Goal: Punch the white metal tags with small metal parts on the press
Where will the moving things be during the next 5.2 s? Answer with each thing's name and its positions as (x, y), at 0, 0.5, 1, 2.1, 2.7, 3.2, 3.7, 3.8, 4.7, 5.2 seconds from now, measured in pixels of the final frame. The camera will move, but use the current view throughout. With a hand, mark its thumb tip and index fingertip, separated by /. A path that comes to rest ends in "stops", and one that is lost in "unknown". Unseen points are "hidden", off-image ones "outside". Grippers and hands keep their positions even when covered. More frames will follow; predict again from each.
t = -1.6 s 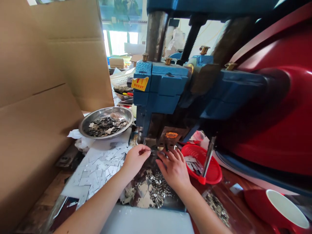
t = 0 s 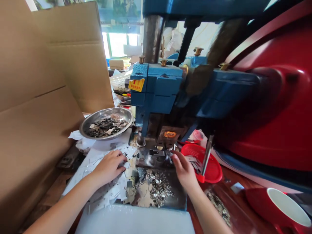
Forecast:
white metal tag: (157, 153) (191, 166) hidden hidden hidden hidden hidden hidden hidden hidden
white metal tag: hidden (132, 161) (141, 162) (152, 165) (158, 154) stops
small dark metal plate: hidden hidden hidden hidden hidden hidden hidden hidden (138, 174) (143, 181)
left hand: (124, 166)/(127, 162) (132, 159)/(130, 161) (140, 161)/(142, 156) (149, 173)/(151, 157) (154, 155)/(155, 154) (155, 152)/(159, 145) (143, 180)/(145, 178) (142, 186)/(143, 183) (138, 176)/(142, 170) (140, 175)/(143, 177)
right hand: (173, 156)/(171, 153) (186, 169)/(186, 165) (169, 174)/(166, 176) (161, 167)/(158, 164) (163, 155)/(162, 154) (162, 151)/(161, 148) (174, 164)/(172, 162) (175, 167)/(173, 166) (175, 170)/(173, 164) (175, 171)/(173, 167)

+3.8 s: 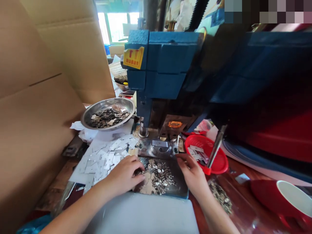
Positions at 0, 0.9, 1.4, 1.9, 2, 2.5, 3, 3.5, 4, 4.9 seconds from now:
white metal tag: (160, 144) (160, 144) (160, 144) (160, 144) (160, 144) (160, 144) (160, 144) (160, 144) (160, 144) (189, 154)
small dark metal plate: hidden (140, 163) (144, 171) (142, 151) (145, 146) (158, 141) (157, 141) (158, 143) (158, 143) hidden
left hand: (144, 175)/(144, 172) (140, 166)/(144, 160) (141, 165)/(145, 166) (142, 153)/(145, 148) (144, 148)/(146, 143) (157, 140)/(158, 140) (155, 141)/(156, 139) (142, 141)/(143, 140) (108, 184)/(113, 163) (122, 159)/(132, 153)
right hand: (178, 158)/(176, 156) (177, 160)/(175, 154) (178, 161)/(175, 158) (164, 142)/(162, 143) (162, 145)/(160, 144) (166, 149)/(163, 142) (161, 149)/(160, 144) (208, 166)/(191, 160) (185, 153)/(180, 148) (195, 157)/(195, 154)

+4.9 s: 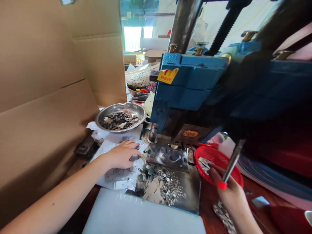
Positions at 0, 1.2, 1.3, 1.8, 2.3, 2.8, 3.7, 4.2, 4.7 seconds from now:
white metal tag: hidden (154, 163) (159, 167) (158, 166) (156, 167) (156, 170) (158, 166) (162, 164) (166, 167)
left hand: (132, 163)/(141, 157) (154, 158)/(156, 155) (157, 162)/(159, 158) (155, 161)/(155, 158) (153, 161)/(153, 159) (154, 163)/(154, 160) (155, 162)/(154, 156) (157, 161)/(158, 157) (164, 167)/(166, 162)
right hand: (208, 169)/(207, 167) (182, 175)/(177, 176) (183, 174)/(178, 175) (183, 177)/(177, 176) (188, 176)/(184, 176) (187, 177)/(184, 178) (179, 158)/(176, 159) (176, 163)/(173, 154) (176, 169)/(172, 165)

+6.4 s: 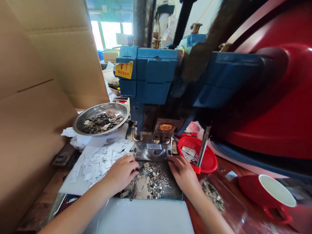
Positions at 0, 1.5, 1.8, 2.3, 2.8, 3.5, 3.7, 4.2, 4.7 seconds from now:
left hand: (137, 171)/(139, 170) (138, 160)/(140, 162) (144, 147)/(145, 146) (150, 143)/(151, 143) (147, 142)/(149, 140) (116, 150)/(118, 149) (124, 149)/(128, 145) (128, 150)/(129, 146) (128, 153)/(129, 148)
right hand: (170, 161)/(167, 159) (157, 145)/(155, 147) (154, 151)/(153, 147) (158, 152)/(155, 147) (161, 152)/(159, 147) (177, 152)/(172, 148) (159, 144)/(159, 144) (179, 162)/(178, 160) (171, 180)/(169, 184)

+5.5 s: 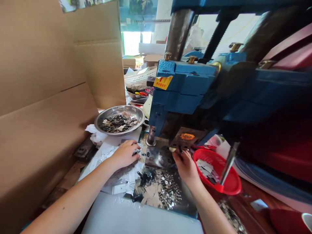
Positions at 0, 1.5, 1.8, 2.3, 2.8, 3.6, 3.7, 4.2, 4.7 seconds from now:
left hand: (139, 154)/(140, 149) (165, 153)/(166, 152) (164, 151)/(167, 147) (163, 150)/(164, 145) (160, 174)/(158, 171) (156, 173)/(158, 170) (156, 174)/(158, 171) (153, 183)/(155, 181) (155, 188)/(154, 186)
right hand: (174, 153)/(172, 153) (174, 156)/(172, 155) (173, 152)/(171, 148) (178, 155)/(177, 151) (185, 175)/(181, 173) (162, 204)/(158, 194) (162, 202)/(158, 193) (163, 196)/(160, 187) (185, 183)/(180, 178)

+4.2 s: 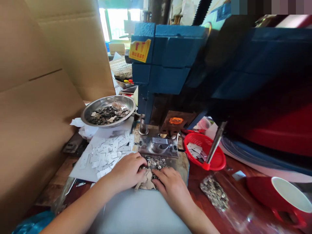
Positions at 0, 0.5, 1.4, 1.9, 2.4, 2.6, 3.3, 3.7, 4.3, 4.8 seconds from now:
small dark metal plate: hidden (146, 171) (150, 152) (157, 138) (158, 139) (157, 139) (157, 140) (157, 140) hidden hidden
left hand: (145, 170)/(147, 167) (148, 173)/(147, 172) (148, 152)/(151, 151) (153, 138)/(156, 138) (155, 138)/(157, 137) (154, 138)/(157, 136) (134, 141)/(137, 139) (121, 140)/(124, 137) (129, 139)/(127, 135) (122, 131)/(121, 131)
right hand: (156, 180)/(152, 172) (175, 165)/(171, 162) (164, 139)/(163, 141) (161, 147)/(161, 141) (163, 147)/(161, 142) (162, 147)/(161, 142) (210, 164)/(195, 156) (212, 165)/(191, 153) (166, 138)/(167, 138) (180, 163)/(178, 162)

